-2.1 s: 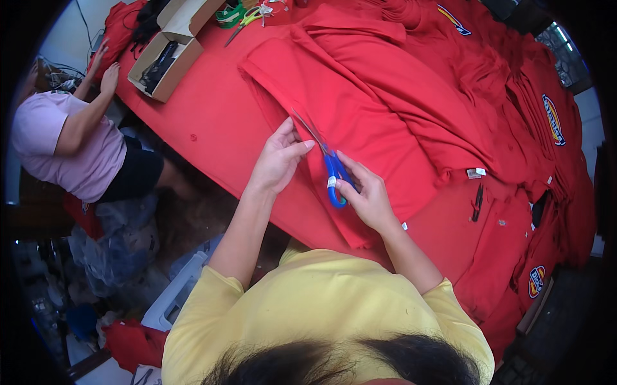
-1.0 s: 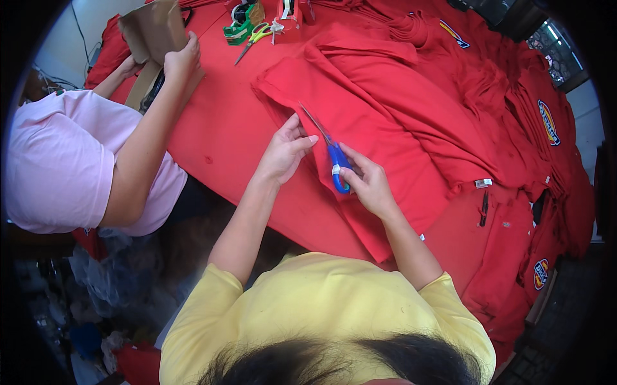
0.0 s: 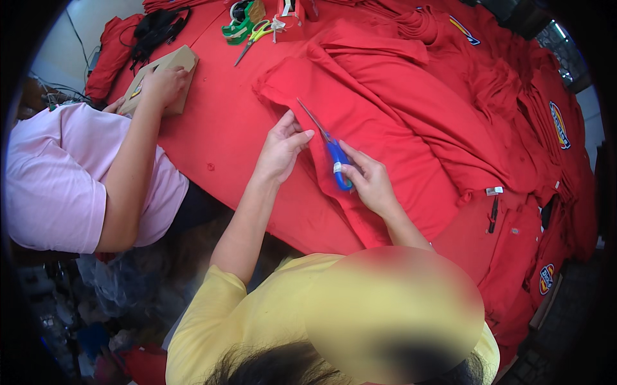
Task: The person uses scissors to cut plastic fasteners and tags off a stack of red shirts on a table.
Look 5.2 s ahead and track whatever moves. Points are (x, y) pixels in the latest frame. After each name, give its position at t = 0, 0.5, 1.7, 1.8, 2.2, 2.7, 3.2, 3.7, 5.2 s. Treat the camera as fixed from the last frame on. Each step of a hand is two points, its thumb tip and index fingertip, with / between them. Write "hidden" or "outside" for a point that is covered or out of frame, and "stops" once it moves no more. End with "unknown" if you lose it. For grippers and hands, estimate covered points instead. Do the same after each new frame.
blue-handled scissors: (331, 144) (322, 135) (308, 121) (308, 121) (310, 118) (313, 119) (326, 113) (391, 136) (466, 263)
left hand: (311, 132)/(310, 107) (298, 116)/(301, 101) (278, 99)/(278, 83) (278, 97)/(277, 81) (289, 104)/(285, 80) (297, 112)/(290, 84) (300, 120)/(292, 92) (291, 106)/(290, 95) (336, 199)/(335, 183)
right hand: (343, 168)/(342, 145) (336, 157)/(333, 135) (322, 142)/(319, 122) (320, 142)/(318, 118) (322, 140)/(321, 114) (326, 139)/(323, 116) (341, 134)/(331, 118) (398, 165)/(399, 140) (346, 275)/(338, 268)

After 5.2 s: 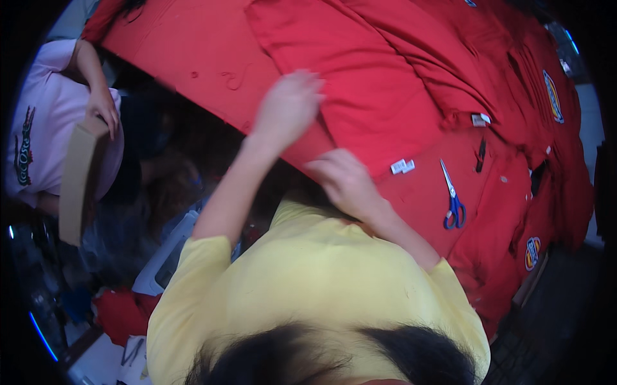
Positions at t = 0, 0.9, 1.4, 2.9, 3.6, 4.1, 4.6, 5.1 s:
blue-handled scissors: (452, 196) (452, 196) (452, 196) (385, 156) (390, 166) (387, 163) (387, 156) (387, 153)
red shirt: hidden (362, 105) (362, 105) (368, 83) (379, 86) stops
left hand: (318, 97)/(318, 81) (191, 82)/(167, 89) (273, 71)/(265, 68) (366, 101)/(359, 103) (373, 121)/(376, 107) (379, 123)/(380, 109) (383, 135)/(381, 106) (383, 140)/(382, 108)
right hand: (321, 178)/(313, 166) (525, 117)/(527, 115) (408, 261)/(412, 255) (380, 179)/(391, 155) (388, 196)/(402, 166) (390, 191)/(395, 166) (390, 184)/(393, 159) (393, 182)/(394, 154)

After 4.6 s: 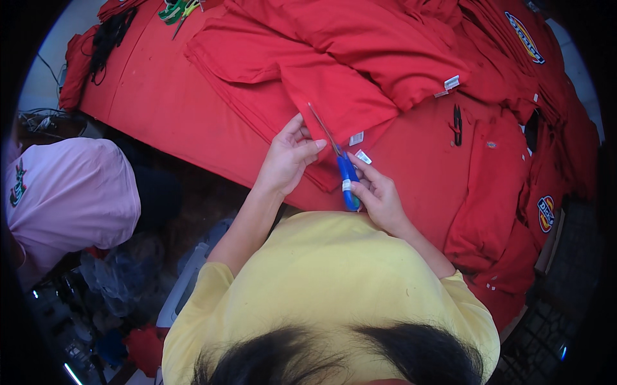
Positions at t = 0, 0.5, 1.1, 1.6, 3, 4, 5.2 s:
blue-handled scissors: (341, 157) (341, 155) (334, 155) (324, 148) (299, 117) (281, 100) (284, 105)
red shirt: (313, 89) (312, 90) (308, 94) (306, 93) (302, 79) (295, 65) (294, 72)
left hand: (323, 139)/(318, 110) (322, 145)/(318, 112) (307, 140)/(305, 118) (301, 138)/(293, 111) (274, 104)/(271, 81) (258, 87)/(257, 66) (254, 80)/(256, 69)
right hand: (350, 185)/(350, 158) (352, 183)/(349, 153) (349, 180)/(344, 152) (339, 170)/(333, 140) (313, 137)/(310, 112) (290, 121)/(294, 94) (292, 129)/(295, 98)

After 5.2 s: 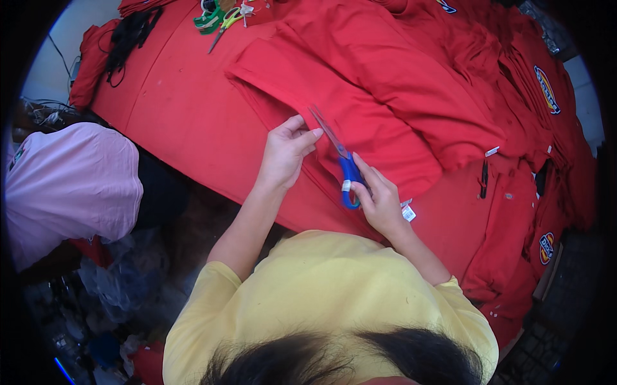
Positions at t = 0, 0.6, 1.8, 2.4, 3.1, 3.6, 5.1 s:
blue-handled scissors: (345, 159) (339, 148) (311, 120) (300, 116) (298, 116) (300, 125) (305, 121)
red shirt: (352, 120) (351, 118) (344, 106) (343, 105) (339, 107) (342, 109) (348, 111)
left hand: (319, 130)/(318, 115) (312, 123)/(306, 99) (287, 104)/(285, 81) (276, 100)/(273, 78) (272, 105)/(267, 81) (276, 114)/(271, 86) (279, 109)/(276, 86)
right hand: (352, 185)/(357, 153) (348, 174)/(347, 148) (324, 139)/(321, 111) (313, 137)/(311, 108) (313, 140)/(307, 115) (314, 148)/(312, 116) (323, 141)/(314, 120)

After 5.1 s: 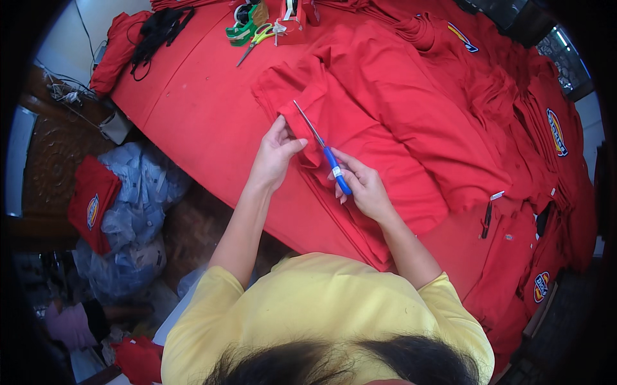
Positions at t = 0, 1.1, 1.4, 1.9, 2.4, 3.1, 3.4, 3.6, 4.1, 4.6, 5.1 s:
blue-handled scissors: (326, 150) (330, 154) (340, 150) (334, 160) (332, 155) (328, 153) (328, 156) (327, 155) (328, 153) (328, 151) (451, 238)
red shirt: (368, 146) (367, 147) (368, 146) (368, 148) (367, 149) (367, 148) (365, 149) (366, 148) (365, 148) (367, 147) (359, 173)
left hand: (303, 136)/(303, 113) (302, 128)/(304, 117) (288, 120)/(293, 111) (292, 125)/(295, 115) (296, 124)/(298, 115) (299, 129)/(301, 116) (299, 129)/(300, 115) (302, 131)/(302, 116) (302, 133)/(301, 115) (306, 139)/(303, 117) (288, 99)/(287, 87)
right hand: (341, 173)/(334, 151) (342, 176)/(342, 149) (345, 175)/(346, 148) (345, 185)/(348, 156) (342, 180)/(343, 152) (338, 178)/(341, 148) (338, 180)/(338, 155) (338, 178)/(338, 152) (339, 175)/(336, 154) (344, 169)/(332, 152) (454, 257)/(458, 239)

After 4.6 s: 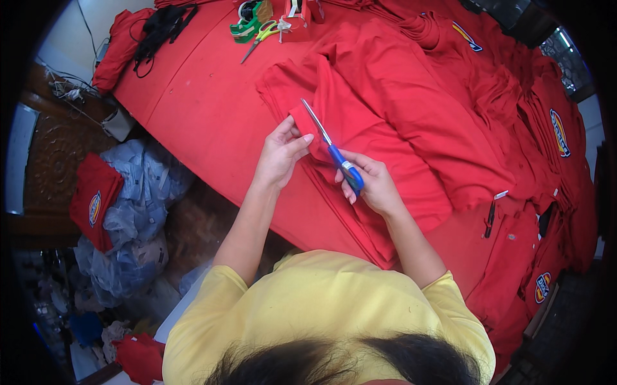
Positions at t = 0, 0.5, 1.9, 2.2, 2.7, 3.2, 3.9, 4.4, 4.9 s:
blue-handled scissors: (333, 148) (454, 236) (460, 263) (460, 263) (460, 263) hidden hidden (458, 256) (463, 262)
red shirt: (371, 144) (364, 170) (364, 170) (364, 170) (359, 177) (439, 137) (437, 116) stops
red shirt: hidden hidden hidden hidden hidden (375, 189) (375, 189) (375, 189) (395, 224)
left hand: (311, 136)/(307, 114) (293, 96)/(292, 84) (219, 138)/(197, 131) (348, 161)/(343, 130) (246, 95)/(234, 97) (369, 97)/(354, 63) (274, 115)/(252, 97) (322, 172)/(306, 171) (332, 140)/(344, 141)
right hand: (349, 166)/(337, 150) (457, 255)/(461, 237) (307, 281)/(300, 257) (353, 255)/(361, 227) (400, 271)/(393, 260) (457, 183)/(476, 162) (430, 164)/(444, 138) (443, 265)/(446, 255) (463, 281)/(470, 264)

